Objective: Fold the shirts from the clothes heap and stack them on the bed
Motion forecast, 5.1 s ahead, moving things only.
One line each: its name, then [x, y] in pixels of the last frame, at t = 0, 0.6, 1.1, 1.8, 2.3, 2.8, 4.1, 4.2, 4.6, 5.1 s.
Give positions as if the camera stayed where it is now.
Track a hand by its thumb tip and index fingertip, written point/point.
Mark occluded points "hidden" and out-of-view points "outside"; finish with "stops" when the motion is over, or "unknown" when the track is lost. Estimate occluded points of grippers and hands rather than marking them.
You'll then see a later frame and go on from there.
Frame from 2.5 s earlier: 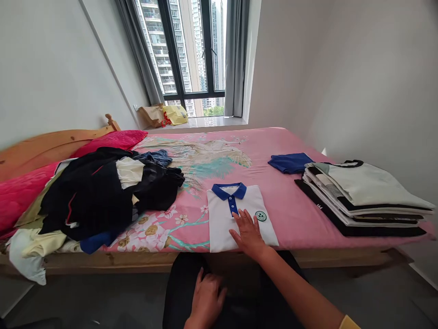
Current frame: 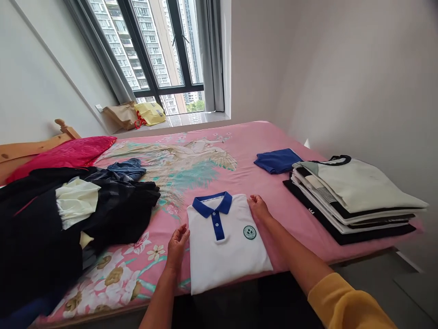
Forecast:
left hand: [188, 229]/[187, 224] [229, 262]/[221, 240] unknown
right hand: [248, 200]/[248, 197] [250, 243]/[254, 227] [253, 247]/[253, 235] [239, 232]/[241, 219] [241, 234]/[244, 221] [242, 233]/[244, 221] [249, 242]/[250, 227] [250, 242]/[251, 228] [250, 240]/[252, 227] [252, 220]/[253, 218]

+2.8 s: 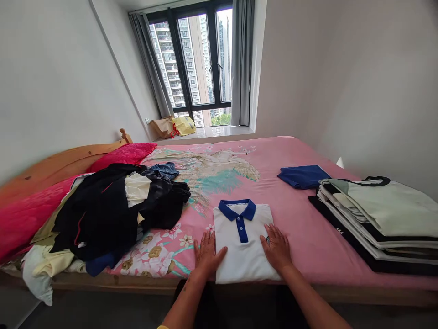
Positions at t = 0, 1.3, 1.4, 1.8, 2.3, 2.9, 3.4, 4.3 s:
left hand: [223, 247]/[213, 231] [231, 254]/[225, 238] [228, 250]/[223, 236] [218, 230]/[214, 221] [216, 207]/[214, 216] [217, 207]/[215, 216] [219, 207]/[217, 216] [214, 206]/[214, 215]
right hand: [263, 236]/[266, 226] [270, 245]/[271, 233] [271, 246]/[272, 233] [271, 243]/[274, 233] [275, 225]/[275, 225] [269, 210]/[270, 217] stops

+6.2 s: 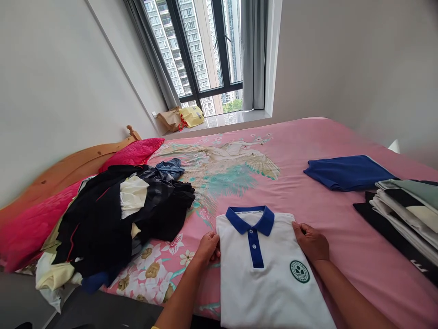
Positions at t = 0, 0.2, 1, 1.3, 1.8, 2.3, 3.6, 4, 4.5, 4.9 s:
left hand: [222, 236]/[219, 242] [218, 237]/[219, 246] [226, 249]/[224, 261] [221, 250]/[219, 262] [221, 237]/[217, 244] [222, 228]/[220, 231] [234, 316]/[232, 320] [233, 320]/[235, 323] [213, 289]/[215, 298] [221, 242]/[220, 250]
right hand: [293, 223]/[297, 234] [293, 223]/[297, 235] [293, 224]/[296, 233] [293, 224]/[296, 234] [293, 224]/[296, 234] [293, 224]/[295, 233] [310, 278]/[313, 284] [248, 279]/[243, 269] [222, 275]/[228, 247] [223, 276]/[227, 246]

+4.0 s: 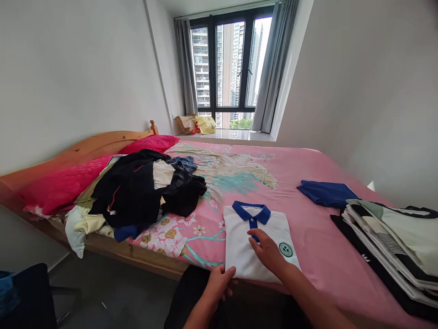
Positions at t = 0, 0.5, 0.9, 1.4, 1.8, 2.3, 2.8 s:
left hand: [236, 264]/[235, 272] [224, 245]/[223, 253] [230, 219]/[228, 225] [225, 207]/[227, 209] [227, 208]/[227, 209] [225, 212]/[227, 212] [221, 213]/[223, 213]
right hand: [252, 236]/[248, 233] [228, 242]/[234, 225] [228, 242]/[233, 224] [228, 241]/[231, 222] [230, 238]/[230, 222] [251, 215]/[251, 209] [250, 218]/[249, 212]

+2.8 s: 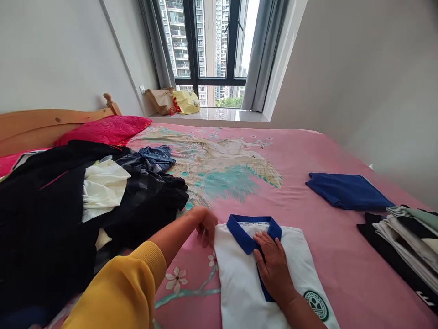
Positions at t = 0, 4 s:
white polo shirt with blue collar: [268, 285] outside

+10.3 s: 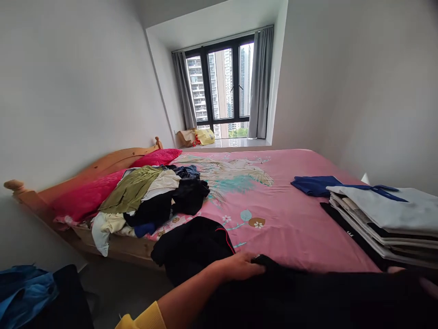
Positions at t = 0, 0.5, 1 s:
black garment with red stripe: [236, 283] [244, 159] [253, 248]
left hand: [262, 261]/[265, 267] [197, 133]/[209, 134] [247, 302]/[252, 289]

